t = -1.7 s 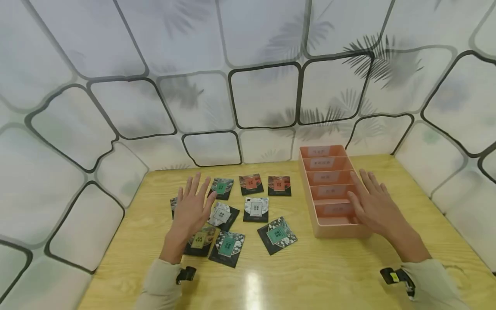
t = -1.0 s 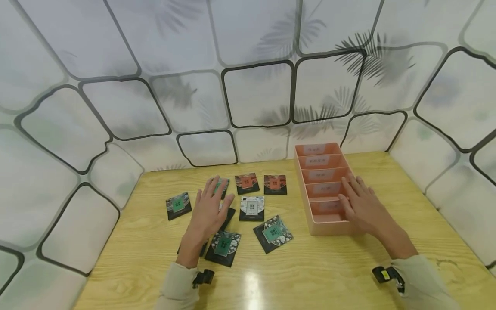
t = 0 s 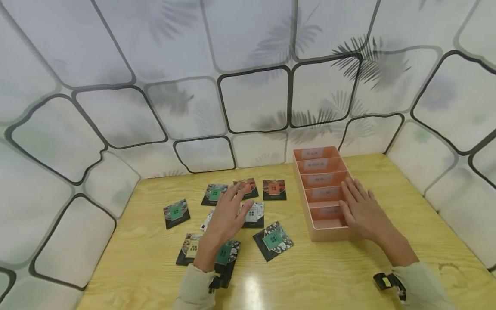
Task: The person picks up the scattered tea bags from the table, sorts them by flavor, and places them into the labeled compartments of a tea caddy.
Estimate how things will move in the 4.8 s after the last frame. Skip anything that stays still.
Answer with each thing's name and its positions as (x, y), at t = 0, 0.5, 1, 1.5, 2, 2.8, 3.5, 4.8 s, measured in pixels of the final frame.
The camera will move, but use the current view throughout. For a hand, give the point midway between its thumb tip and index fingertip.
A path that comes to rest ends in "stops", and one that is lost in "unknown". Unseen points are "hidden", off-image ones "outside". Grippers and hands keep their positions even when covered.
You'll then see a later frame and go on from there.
teal and black floral tea bag: (274, 241) (274, 241) (274, 241) (276, 241) (275, 240) (273, 207) (281, 190) (303, 164)
left hand: (251, 194) (262, 199) (272, 214) (281, 239) (280, 239) (273, 202) (280, 183) (299, 157)

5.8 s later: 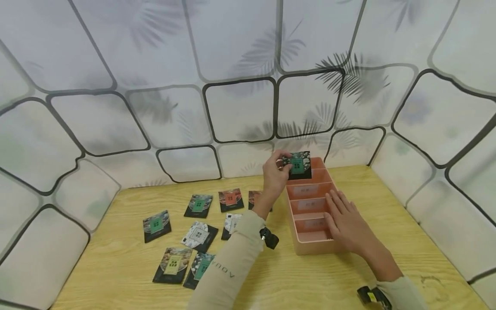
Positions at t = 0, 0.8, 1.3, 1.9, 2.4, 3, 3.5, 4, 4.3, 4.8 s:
teal and black floral tea bag: (298, 165) (297, 174) (297, 179) stops
left hand: (292, 161) (293, 171) (291, 170) (290, 175) (267, 191) (236, 210) (212, 226) (191, 236) (183, 245) (181, 255)

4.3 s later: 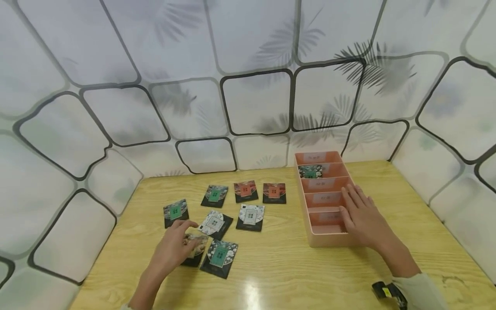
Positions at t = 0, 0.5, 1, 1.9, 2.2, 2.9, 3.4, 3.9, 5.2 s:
yellow and black tea bag: (194, 250) (194, 249) (194, 249) (187, 248) (188, 242) (206, 219) (229, 201) (252, 190) (279, 172)
left hand: (200, 233) (197, 241) (196, 244) (192, 243) (192, 235) (209, 216) (232, 199) (254, 188) (278, 168)

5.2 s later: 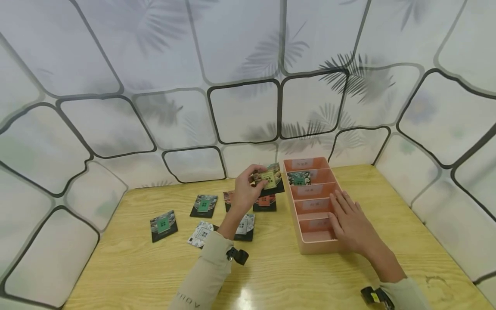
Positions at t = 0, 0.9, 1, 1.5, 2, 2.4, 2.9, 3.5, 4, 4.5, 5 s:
yellow and black tea bag: (269, 180) (286, 167) (288, 165) (290, 158) (297, 155) (297, 155) (296, 165) stops
left hand: (268, 176) (284, 162) (286, 161) (289, 154) (295, 151) (296, 151) (291, 157) (281, 161) (260, 170) (231, 187) (219, 200)

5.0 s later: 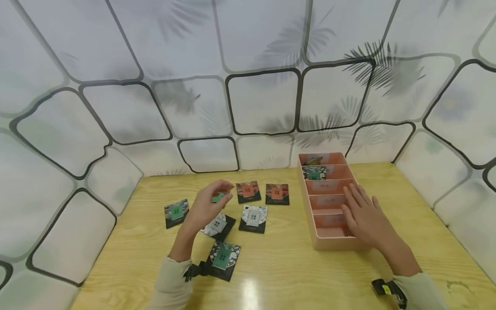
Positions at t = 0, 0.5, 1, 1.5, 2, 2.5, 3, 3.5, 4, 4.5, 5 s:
white and black tea bag: (219, 226) (219, 226) (219, 225) (219, 224) (220, 217) (228, 208) (227, 201) (231, 190) (242, 188) (268, 189) (292, 190)
left hand: (233, 191) (223, 204) (221, 219) (219, 222) (221, 216) (226, 205) (225, 196) (225, 189) (236, 186) (262, 186) (286, 187)

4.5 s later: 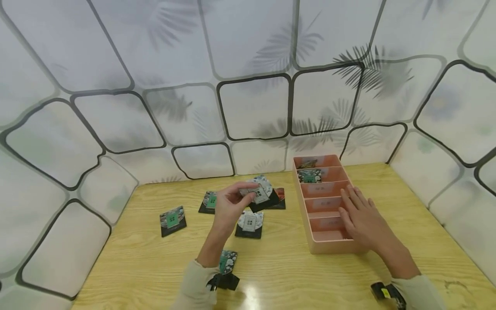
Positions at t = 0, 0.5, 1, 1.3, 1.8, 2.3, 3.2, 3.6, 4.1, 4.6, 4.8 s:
white and black tea bag: (261, 194) (286, 194) (305, 196) (313, 198) (323, 204) (327, 213) (326, 227) stops
left hand: (256, 190) (280, 190) (301, 191) (310, 194) (321, 201) (327, 209) (325, 215) (314, 214) (285, 218) (259, 221) (249, 222)

